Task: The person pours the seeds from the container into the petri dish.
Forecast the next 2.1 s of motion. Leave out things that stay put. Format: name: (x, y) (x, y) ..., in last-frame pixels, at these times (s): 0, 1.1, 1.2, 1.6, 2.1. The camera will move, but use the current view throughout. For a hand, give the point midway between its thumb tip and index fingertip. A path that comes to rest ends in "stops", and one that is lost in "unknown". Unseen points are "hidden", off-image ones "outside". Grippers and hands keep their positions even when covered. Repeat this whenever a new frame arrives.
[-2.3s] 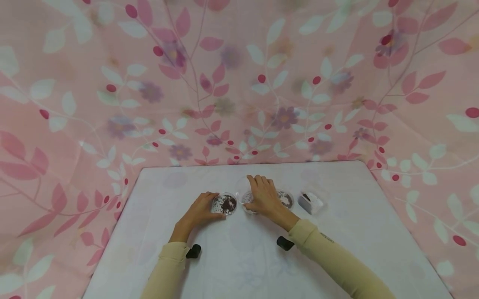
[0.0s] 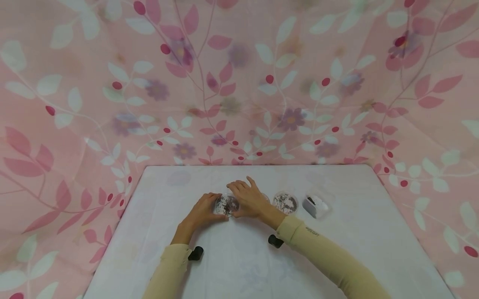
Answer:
right hand: (228, 200) (220, 205) stops

